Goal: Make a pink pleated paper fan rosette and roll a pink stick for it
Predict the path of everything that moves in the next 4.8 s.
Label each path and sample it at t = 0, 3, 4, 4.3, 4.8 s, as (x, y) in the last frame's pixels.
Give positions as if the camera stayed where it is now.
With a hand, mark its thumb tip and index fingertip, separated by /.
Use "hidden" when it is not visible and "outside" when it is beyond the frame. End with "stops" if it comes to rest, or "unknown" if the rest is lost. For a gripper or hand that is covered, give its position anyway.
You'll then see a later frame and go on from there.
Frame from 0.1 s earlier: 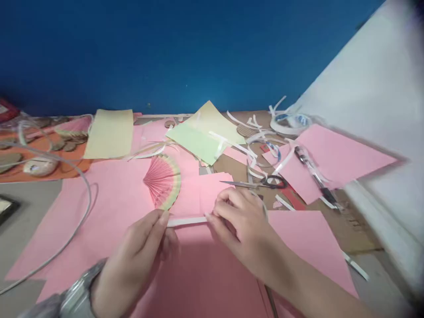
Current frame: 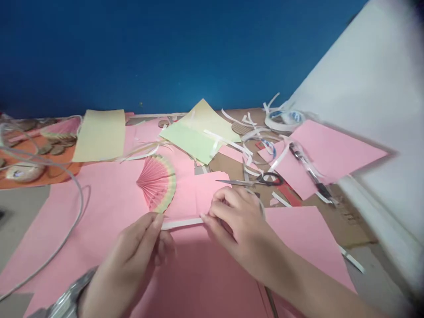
pink pleated paper fan with yellow-green rim: (180, 224) (179, 251) (189, 246) (185, 271) (195, 278)
right hand: (209, 214)/(218, 228) (210, 228)/(219, 237) (215, 228)/(221, 237) (208, 255)/(220, 255) (207, 263)/(212, 247)

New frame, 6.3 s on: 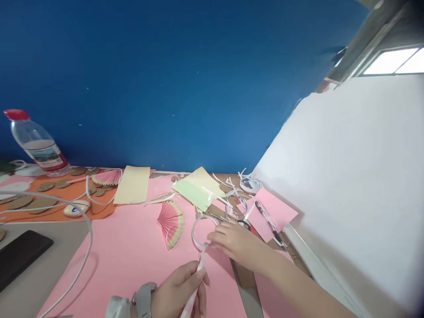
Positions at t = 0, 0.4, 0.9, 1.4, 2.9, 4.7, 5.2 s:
pink pleated paper fan with yellow-green rim: (194, 292) (195, 296) (204, 281) (192, 288) (197, 266) (191, 287) (190, 290)
black-handled scissors: (231, 222) (231, 222) (231, 222) (231, 222) (231, 222) (259, 222) (250, 259)
rectangular pink paper sheet: (278, 287) (283, 289) (267, 247) (268, 209) (231, 191) stops
left hand: (206, 264)/(208, 283) (209, 265)/(208, 283) (215, 250)/(217, 270) (202, 263)/(205, 285) unknown
right hand: (216, 243)/(213, 242) (276, 265)/(265, 248) (286, 209)/(278, 214) (302, 208)/(294, 203) (205, 242)/(208, 252) (261, 229)/(262, 237) (240, 245)/(235, 248)

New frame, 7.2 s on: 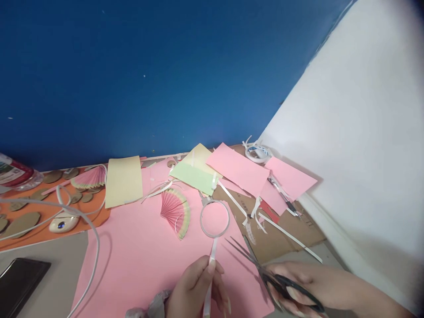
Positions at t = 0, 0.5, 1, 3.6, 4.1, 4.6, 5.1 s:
pink pleated paper fan with yellow-green rim: (209, 293) (211, 300) (210, 295) (204, 282) (202, 274) (201, 267) (204, 269)
pink pleated paper fan with yellow-green rim: (176, 211) (176, 211) (176, 211) (176, 211) (176, 211) (176, 211) (182, 228)
black-handled scissors: hidden (242, 277) (238, 267) (274, 225) (267, 210) (260, 195) (260, 195)
left hand: (215, 258)/(222, 274) (220, 266)/(229, 280) (219, 265)/(225, 279) (208, 257)/(214, 288) unknown

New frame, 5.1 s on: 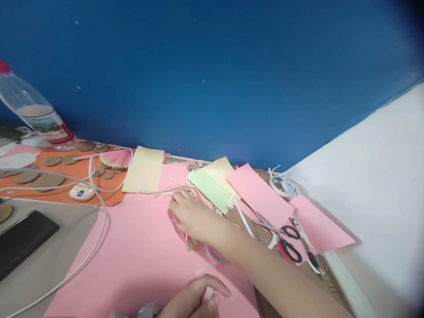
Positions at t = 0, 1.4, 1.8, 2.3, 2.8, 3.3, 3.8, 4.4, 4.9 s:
pink pleated paper fan with yellow-green rim: (208, 296) outside (261, 224) (277, 156) (294, 142) (261, 137) (250, 150) (247, 144) (248, 140)
pink pleated paper fan with yellow-green rim: (188, 237) (216, 183) (325, 176) (414, 170) outside outside (339, 194) (291, 180) outside
left hand: (216, 295)/(227, 298) (208, 271)/(217, 289) (264, 190)/(256, 195) (242, 193)/(326, 177) (266, 157)/(255, 158) (256, 159)/(249, 158) (277, 176)/(284, 173) (296, 179)/(279, 164) (270, 166)/(270, 154)
right hand: (174, 216)/(175, 213) (239, 174)/(227, 165) (401, 177)/(376, 168) outside unknown

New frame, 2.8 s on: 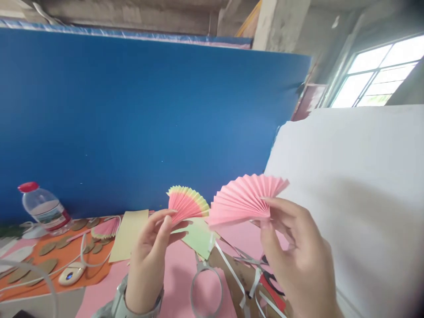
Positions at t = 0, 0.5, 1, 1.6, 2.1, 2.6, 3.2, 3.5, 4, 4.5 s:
pink pleated paper fan with yellow-green rim: (187, 204) (178, 202) (165, 214) (160, 213) (167, 208) (174, 223) (176, 228) (173, 226) (175, 225) (174, 229)
pink pleated paper fan with yellow-green rim: (246, 200) (262, 200) (209, 224) (200, 220) (268, 195) (221, 214) (219, 221) (215, 220) (216, 220) hidden
left hand: (168, 218)/(173, 216) (175, 215)/(176, 214) (180, 224)/(186, 221) (182, 225)/(184, 216) (178, 219)/(183, 210) (191, 230)/(193, 226) (196, 235)/(196, 224) (191, 232)/(196, 225) (195, 232)/(198, 227) (197, 234)/(199, 228)
right hand: (264, 220)/(264, 202) (264, 207)/(266, 192) (227, 236)/(219, 211) (213, 235)/(209, 223) (254, 204)/(256, 211) (212, 221)/(200, 220) (206, 229)/(196, 232) (207, 225)/(193, 225) (203, 227)/(193, 230) unknown

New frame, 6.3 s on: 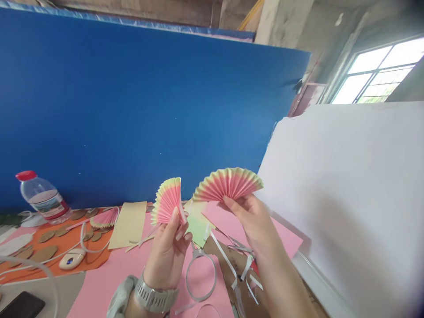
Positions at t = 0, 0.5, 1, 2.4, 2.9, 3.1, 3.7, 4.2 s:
pink pleated paper fan with yellow-green rim: (168, 202) (178, 216) (172, 233) (172, 225) stops
pink pleated paper fan with yellow-green rim: (228, 185) (210, 207) (213, 231) (205, 232) stops
thin roll of white tape: (201, 277) (201, 277) (201, 277) (201, 277) (201, 277) (167, 266) (172, 263) (183, 260)
left hand: (180, 210)/(181, 217) (192, 222)/(193, 223) (180, 239)/(182, 237) (177, 229)/(180, 227) unknown
right hand: (221, 196)/(222, 195) (200, 213)/(195, 217) (207, 236)/(206, 242) (192, 315)/(187, 317) (185, 304)/(182, 308) (187, 306)/(188, 304) (184, 295)/(186, 295) (185, 301)/(188, 299)

